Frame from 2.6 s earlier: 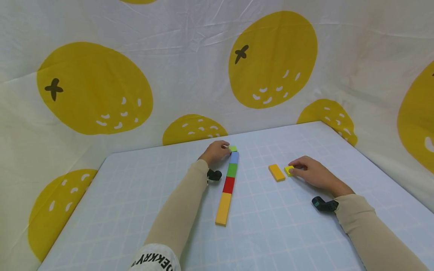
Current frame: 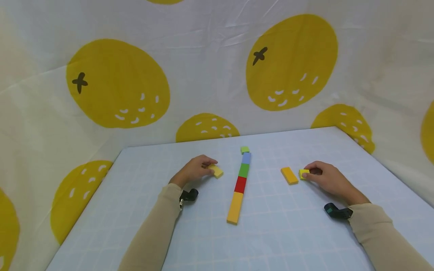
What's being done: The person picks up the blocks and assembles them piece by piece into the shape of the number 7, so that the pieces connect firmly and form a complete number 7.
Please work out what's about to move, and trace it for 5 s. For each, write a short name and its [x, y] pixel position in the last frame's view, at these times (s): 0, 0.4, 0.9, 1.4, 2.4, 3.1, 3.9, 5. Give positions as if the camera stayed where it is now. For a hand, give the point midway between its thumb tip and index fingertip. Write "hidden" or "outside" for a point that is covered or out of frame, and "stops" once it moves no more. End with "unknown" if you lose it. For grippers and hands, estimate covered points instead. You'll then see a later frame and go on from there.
pale yellow rectangular block: [216, 171] [216, 171] [217, 170] [217, 170] [216, 169] [219, 161] [223, 157] [230, 153]
left hand: [215, 169] [216, 171] [216, 171] [216, 171] [216, 170] [218, 162] [222, 160] [229, 155]

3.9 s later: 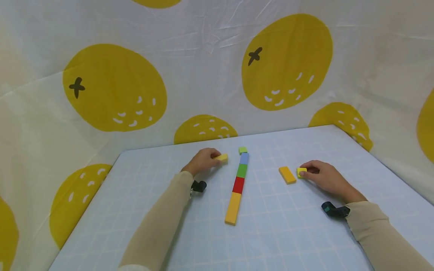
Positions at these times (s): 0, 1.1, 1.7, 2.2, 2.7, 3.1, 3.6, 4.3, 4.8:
pale yellow rectangular block: [221, 158] [228, 154] [232, 152] stops
left hand: [220, 161] [227, 155] [230, 154] stops

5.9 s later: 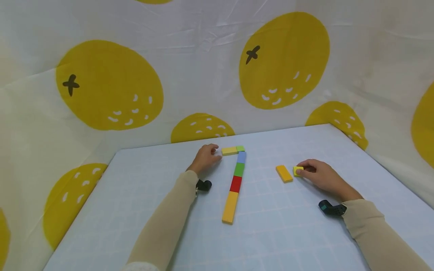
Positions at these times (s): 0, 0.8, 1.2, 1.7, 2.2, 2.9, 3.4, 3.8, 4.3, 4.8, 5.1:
bright yellow cube: [298, 171] [298, 171] [298, 171] [298, 170] [298, 170] [299, 167] [292, 159] [282, 155] [273, 154] [262, 154] [256, 154]
left hand: [219, 152] [221, 155] [221, 155] [220, 159] [216, 173] [221, 195] [228, 210] [231, 215] stops
right hand: [297, 171] [298, 172] [297, 173] [297, 173] [297, 171] [299, 167] [293, 159] [282, 155] [273, 154] [261, 155] [255, 155]

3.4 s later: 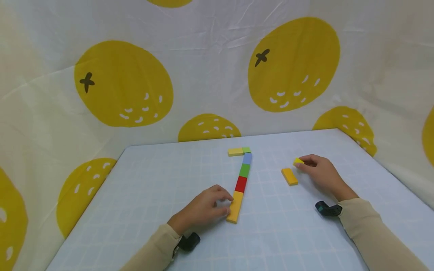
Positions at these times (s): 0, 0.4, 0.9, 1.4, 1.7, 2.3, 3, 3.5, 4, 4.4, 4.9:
bright yellow cube: [298, 162] [288, 157] [279, 156] [267, 156] [262, 156] [252, 151] [245, 151] [239, 148] [232, 148] [230, 146] [228, 145]
right hand: [298, 162] [288, 157] [279, 156] [267, 157] [261, 157] [250, 152] [244, 151] [239, 149] [233, 148] [230, 147] [228, 146]

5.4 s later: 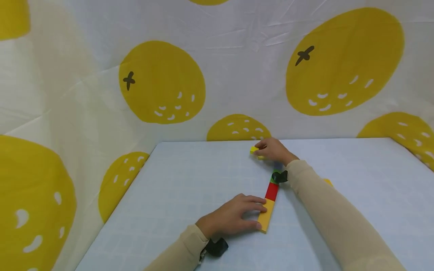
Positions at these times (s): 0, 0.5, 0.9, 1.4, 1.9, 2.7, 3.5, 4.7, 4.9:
orange-yellow rectangular block: [329, 182] [329, 182] [329, 182] [329, 182] [329, 182] [329, 182] [329, 182] [329, 182] [331, 191]
right hand: [255, 151] [255, 153] [254, 155] [254, 155] [258, 146] [271, 149] [298, 158] [331, 181] [330, 183]

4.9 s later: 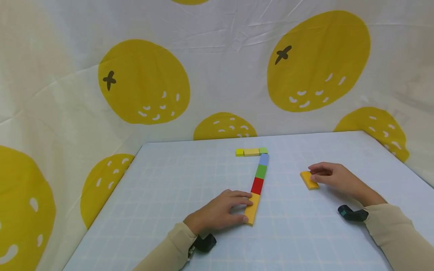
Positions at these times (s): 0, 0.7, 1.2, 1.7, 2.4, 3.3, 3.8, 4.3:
orange-yellow rectangular block: [309, 180] [309, 180] [308, 180] [306, 179] [303, 176] [275, 165] [265, 164] [258, 163]
right hand: [311, 174] [307, 177] [306, 178] [303, 178] [302, 174] [274, 162] [264, 160] [257, 162]

